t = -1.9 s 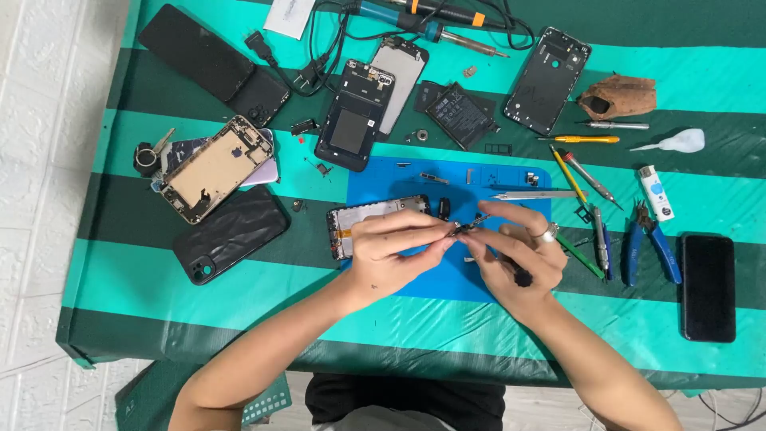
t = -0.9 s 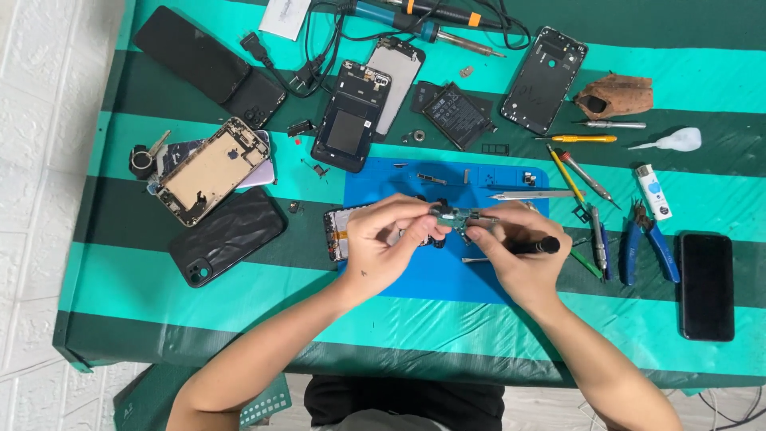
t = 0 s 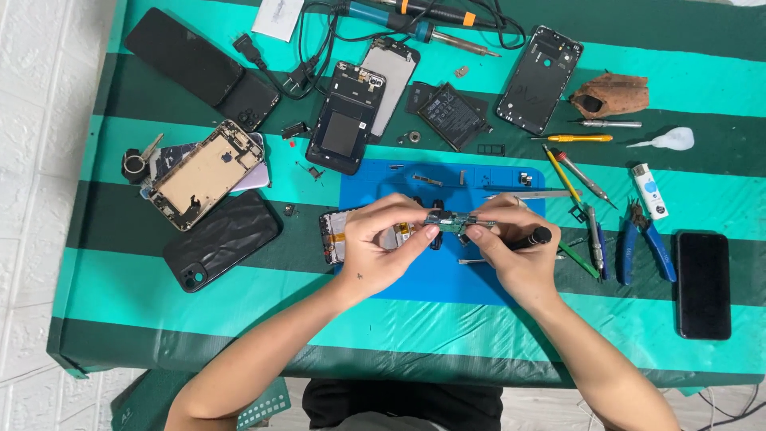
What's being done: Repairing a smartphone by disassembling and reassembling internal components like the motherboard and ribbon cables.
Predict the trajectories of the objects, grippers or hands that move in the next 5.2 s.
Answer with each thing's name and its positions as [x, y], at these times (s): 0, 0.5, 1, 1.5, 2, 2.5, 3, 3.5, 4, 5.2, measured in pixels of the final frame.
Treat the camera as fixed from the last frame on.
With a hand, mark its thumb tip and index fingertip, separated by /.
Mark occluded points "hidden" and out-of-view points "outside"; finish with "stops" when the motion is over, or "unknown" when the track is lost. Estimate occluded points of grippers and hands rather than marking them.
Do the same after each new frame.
phone motherboard: [456, 221] [458, 225] [460, 225] [449, 223] [380, 174] [422, 217] [416, 229] [449, 225] [451, 229] [450, 241]
black screwdriver: [524, 239] [525, 239] [526, 238] [518, 237] [546, 188] [496, 207] [493, 216] hidden hidden hidden
left hand: [436, 223]/[440, 217] [440, 226]/[443, 222] [441, 228]/[444, 224] [441, 236]/[438, 224] [393, 182]/[389, 166] [425, 210]/[420, 205] [411, 229]/[409, 248] [427, 230]/[413, 219] [437, 222]/[435, 214] [436, 230]/[441, 217]
right hand: [473, 224]/[478, 210] [477, 228]/[478, 217] [475, 229]/[478, 217] [458, 236]/[464, 218] [538, 193]/[543, 174] [494, 206]/[490, 192] [492, 216]/[491, 205] [460, 236]/[460, 218] [456, 238]/[459, 219] [456, 250]/[450, 235]

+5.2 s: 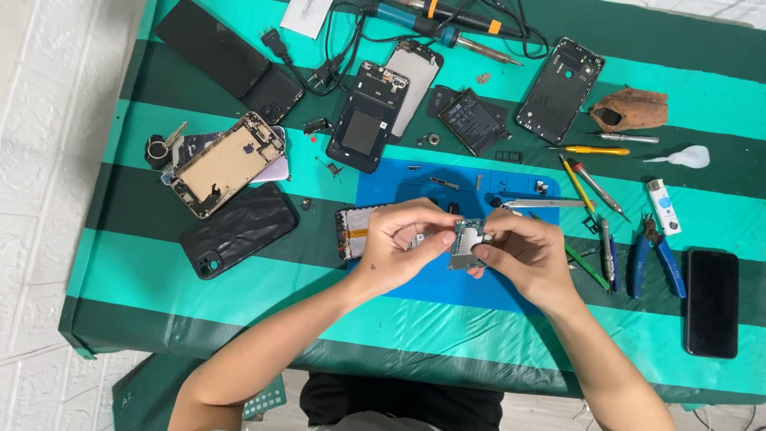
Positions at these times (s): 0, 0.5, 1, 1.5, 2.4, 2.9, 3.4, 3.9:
phone motherboard: [468, 243] [466, 246] [464, 244] [465, 243] [458, 218] [458, 225] [458, 220] [465, 213]
left hand: [455, 232]/[461, 219] [457, 238]/[462, 222] [453, 235]/[461, 220] [448, 226]/[459, 217] [459, 231]/[460, 213] [460, 230]/[467, 228] [450, 215]/[462, 222] [462, 240]/[443, 168]
right hand: [472, 253]/[468, 238] [467, 255]/[465, 240] [465, 257]/[471, 239] [469, 257]/[475, 234] [486, 227]/[493, 193] [476, 228]/[471, 221] [502, 214]/[479, 197] [477, 236]/[486, 215]

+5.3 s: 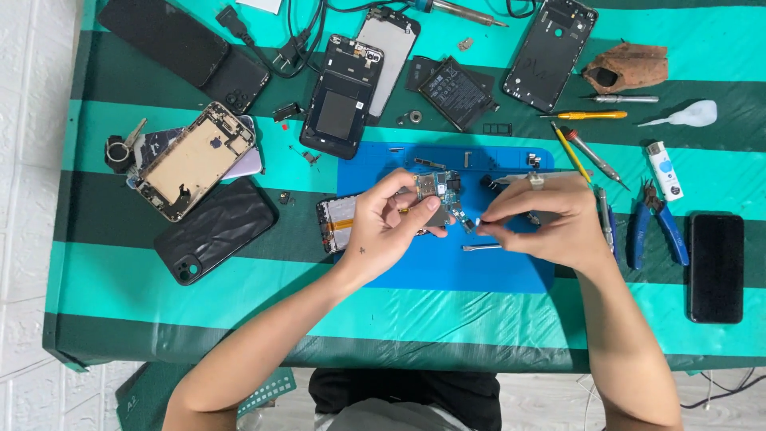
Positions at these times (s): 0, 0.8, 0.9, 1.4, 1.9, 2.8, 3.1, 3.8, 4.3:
phone motherboard: [436, 196] [442, 198] [443, 199] [446, 201] [444, 203] [449, 238] [454, 240] stops
small camera module: [476, 221] [466, 219] [463, 219] [459, 217] [456, 220] [465, 240] [472, 239] [466, 248] [471, 246]
left hand: [439, 200]/[433, 197] [453, 220]/[442, 209] [454, 221]/[442, 207] [451, 222]/[443, 203] [455, 224]/[441, 198] [450, 232]/[450, 226] [452, 235]/[453, 230] [452, 243]/[451, 234] [453, 241]/[451, 226]
right hand: [479, 225]/[481, 224] [472, 225]/[476, 223] [469, 222]/[472, 223] [463, 217]/[465, 219] [460, 220]/[462, 222] [457, 249]/[461, 250] [462, 245]/[468, 252] [457, 257]/[459, 263] [461, 258]/[467, 257]

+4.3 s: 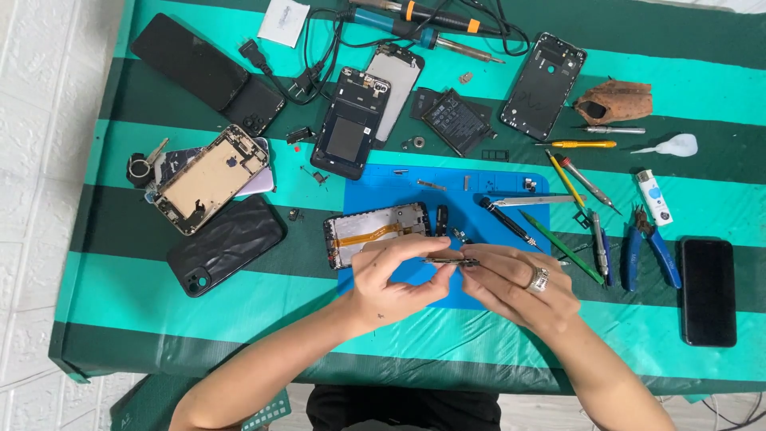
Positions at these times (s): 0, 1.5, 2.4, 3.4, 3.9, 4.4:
phone motherboard: [451, 261] [435, 219] [437, 220] [454, 212] [487, 194] [509, 185]
small camera module: [469, 262] [453, 236] hidden hidden hidden hidden
left hand: [452, 257]/[450, 243] [449, 236]/[444, 224] [444, 234]/[439, 217] [444, 227]/[451, 213] [429, 238]/[420, 193] [400, 261]/[397, 204]
right hand: [460, 273]/[466, 273] [457, 248]/[472, 224] [460, 235]/[459, 226] [478, 225]/[478, 214] [497, 204]/[497, 206] [519, 182]/[514, 182]

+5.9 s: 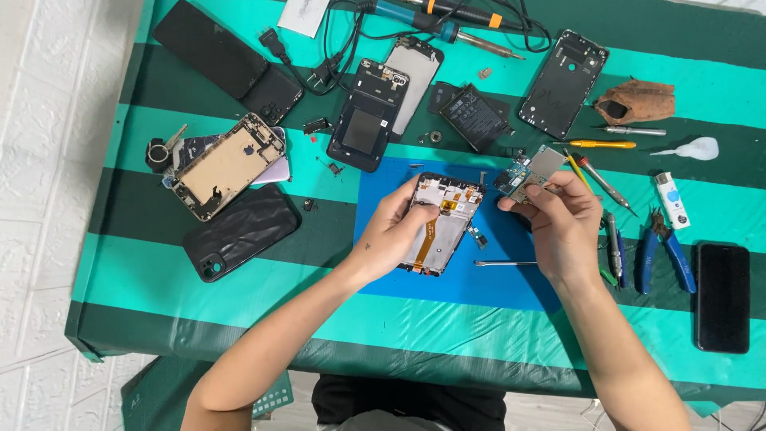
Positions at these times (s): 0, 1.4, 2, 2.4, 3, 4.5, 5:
phone screen frame with orange ribbon cable: [438, 224] [440, 226] [438, 225] [435, 225] [427, 231] [419, 222] [421, 221]
left hand: [436, 216]/[448, 184] [448, 209]/[455, 205] [447, 209]/[453, 199] [449, 209]/[454, 198] [457, 224]/[448, 216] [449, 228]/[423, 215] [441, 217]/[431, 183]
right hand: [528, 188]/[541, 188] [529, 190]/[540, 192] [528, 189]/[540, 191] [528, 189]/[537, 188] [526, 189]/[534, 188] [527, 189]/[527, 179] [525, 191]/[524, 182]

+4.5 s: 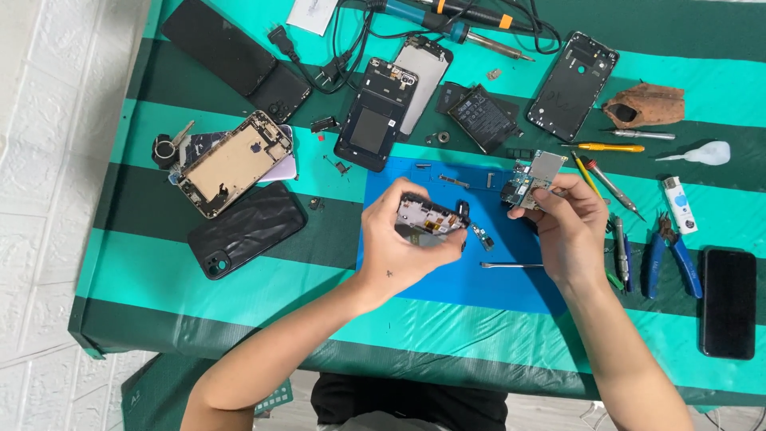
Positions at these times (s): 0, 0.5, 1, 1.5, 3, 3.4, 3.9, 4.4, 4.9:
phone motherboard: [534, 180] [532, 181] [532, 179] [537, 179] [543, 175] [548, 176] [553, 174] [552, 174] [550, 181]
phone screen frame with orange ribbon cable: [429, 223] [430, 221] [436, 223] [449, 229] [455, 235] [457, 235] [454, 239] [434, 238] [458, 220]
left hand: [458, 229]/[432, 215] [450, 217]/[440, 184] [437, 206]/[450, 163] [446, 211]/[470, 162] [459, 230]/[465, 170] [463, 233]/[467, 181] [459, 226]/[461, 165] [435, 218]/[458, 160] [466, 223]/[461, 170]
right hand: [535, 191]/[536, 181] [534, 192]/[533, 184] [534, 189]/[535, 183] [538, 190]/[538, 180] [546, 186]/[544, 176] [549, 187]/[550, 179] [559, 184]/[557, 174] [559, 184]/[555, 173] [551, 191]/[549, 179]

